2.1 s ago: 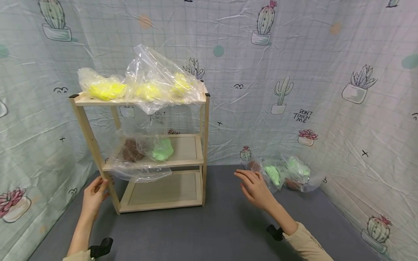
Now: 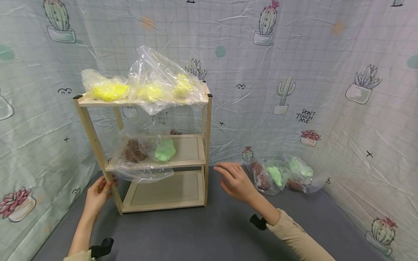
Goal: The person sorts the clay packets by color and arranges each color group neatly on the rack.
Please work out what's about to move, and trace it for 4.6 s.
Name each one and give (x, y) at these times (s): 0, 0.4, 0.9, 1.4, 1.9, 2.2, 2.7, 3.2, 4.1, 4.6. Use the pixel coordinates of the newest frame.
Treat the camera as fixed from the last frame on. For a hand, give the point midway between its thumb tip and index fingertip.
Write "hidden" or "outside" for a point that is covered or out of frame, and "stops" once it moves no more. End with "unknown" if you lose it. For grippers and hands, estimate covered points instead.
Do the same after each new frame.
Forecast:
green clay packet: (165, 150) (165, 150) (163, 153) (171, 159) (184, 178) (195, 196) (192, 213) (181, 198) (160, 191) (152, 191)
right hand: (215, 173) (168, 160) (157, 155) (168, 160) (183, 184) (194, 203) (190, 220) (179, 205) (152, 200) (144, 201)

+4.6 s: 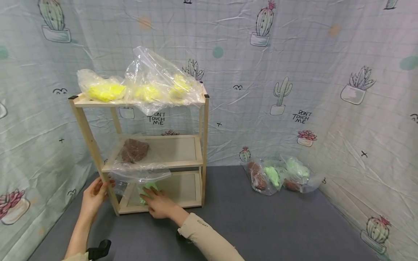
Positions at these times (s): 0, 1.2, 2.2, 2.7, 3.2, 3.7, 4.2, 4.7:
brown clay packet: (257, 177) (257, 177) (256, 175) (255, 175) (253, 177) (250, 179) (248, 178) (239, 182)
right hand: (141, 202) (231, 184) (255, 184) (254, 183) (252, 187) (248, 190) (245, 186) (236, 190)

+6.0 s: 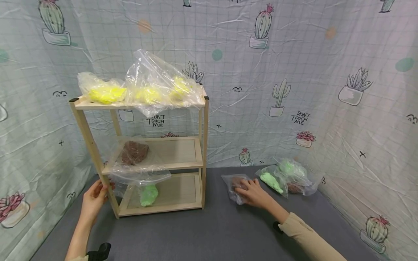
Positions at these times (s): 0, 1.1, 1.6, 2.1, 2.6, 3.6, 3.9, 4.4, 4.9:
brown clay packet: (238, 188) (236, 176) (235, 172) (192, 170) (166, 152) (159, 152) stops
right hand: (235, 195) (240, 191) (237, 195) (198, 196) (167, 172) (147, 166) (153, 164) (158, 161) (166, 165)

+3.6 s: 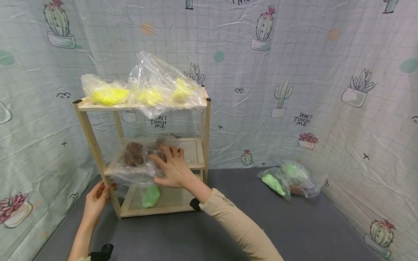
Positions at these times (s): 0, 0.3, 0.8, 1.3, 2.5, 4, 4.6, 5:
right hand: (149, 167) (155, 165) (160, 162) (168, 166) (261, 187) (274, 185) stops

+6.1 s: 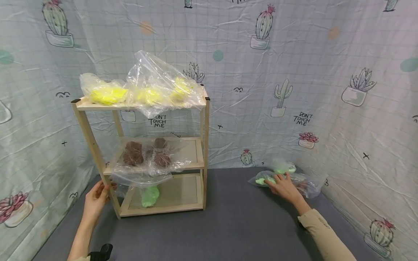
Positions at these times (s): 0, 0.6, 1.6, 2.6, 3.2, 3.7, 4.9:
green clay packet: (264, 181) (264, 178) (245, 192) (195, 222) (172, 205) (170, 187) (172, 185)
green clay packet: (284, 168) (283, 168) (266, 171) stops
right hand: (266, 184) (268, 180) (252, 202) (199, 236) (174, 214) (172, 194) (169, 197)

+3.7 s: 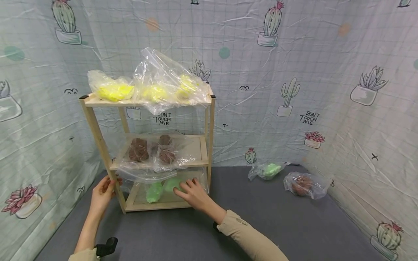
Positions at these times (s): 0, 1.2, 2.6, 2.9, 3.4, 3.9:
right hand: (176, 190) (173, 194) (212, 201) (238, 188) (262, 174) (267, 172)

